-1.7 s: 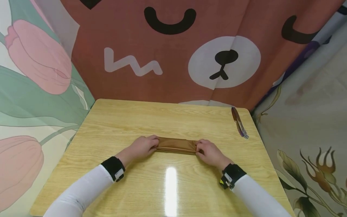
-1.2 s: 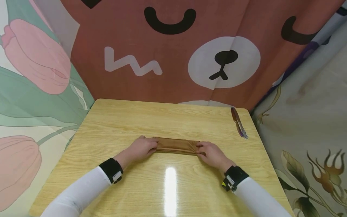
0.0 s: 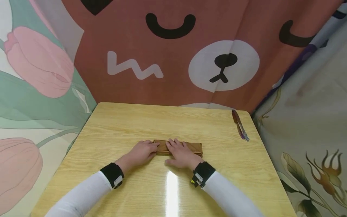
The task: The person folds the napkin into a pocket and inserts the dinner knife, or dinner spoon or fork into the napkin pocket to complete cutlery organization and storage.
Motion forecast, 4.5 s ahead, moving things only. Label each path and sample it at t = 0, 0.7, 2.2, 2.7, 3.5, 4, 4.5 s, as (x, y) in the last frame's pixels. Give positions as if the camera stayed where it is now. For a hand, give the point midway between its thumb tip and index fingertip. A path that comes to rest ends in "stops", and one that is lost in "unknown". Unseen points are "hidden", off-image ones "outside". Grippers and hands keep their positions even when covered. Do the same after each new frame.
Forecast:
left hand: (156, 155) (156, 155) (160, 152) (161, 149) (158, 151) stops
right hand: (167, 152) (166, 154) (166, 138) (163, 138) (160, 142) (163, 149) (163, 149)

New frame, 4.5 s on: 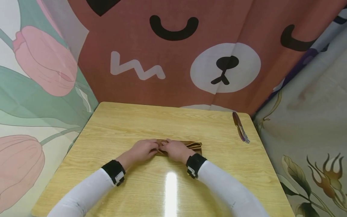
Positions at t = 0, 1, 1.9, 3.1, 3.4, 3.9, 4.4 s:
brown cloth napkin: (178, 148) (177, 150) (177, 151) (175, 153) stops
right hand: (164, 149) (165, 150) (170, 156) (193, 159) stops

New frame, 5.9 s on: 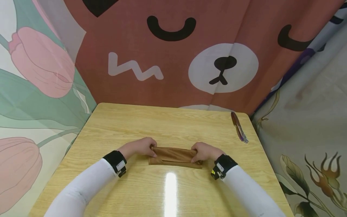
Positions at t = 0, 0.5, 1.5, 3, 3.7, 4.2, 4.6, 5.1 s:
brown cloth napkin: (175, 157) (175, 141) (173, 147) (178, 149) stops
left hand: (155, 154) (158, 146) (155, 152) (174, 170) (183, 180) unknown
right hand: (193, 159) (196, 141) (193, 149) (181, 144) (177, 144) (170, 146) (169, 144) unknown

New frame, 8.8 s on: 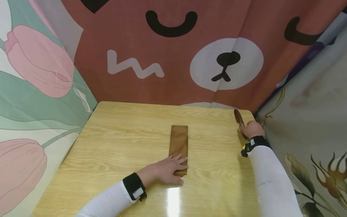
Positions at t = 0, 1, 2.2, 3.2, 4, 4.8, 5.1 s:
iridescent dinner knife: (240, 124) (240, 124) (230, 129) (232, 131) (216, 116) (193, 114) (190, 119)
right hand: (245, 130) (243, 132) (233, 139) (234, 139) (214, 126) (192, 126) (188, 125)

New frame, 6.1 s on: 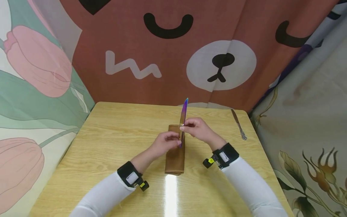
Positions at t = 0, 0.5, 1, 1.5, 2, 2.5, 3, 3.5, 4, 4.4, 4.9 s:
iridescent dinner knife: (183, 123) (181, 127) (182, 132) (182, 132) (183, 132) (182, 122) (179, 115) (174, 121) (173, 127) (174, 130) (173, 133)
left hand: (182, 140) (184, 142) (185, 144) (184, 144) (186, 151) (189, 175) (189, 179) stops
right hand: (182, 129) (181, 131) (184, 120) (184, 114) (185, 115) (185, 108) (181, 101) (176, 108) (175, 114) (174, 120) (173, 124)

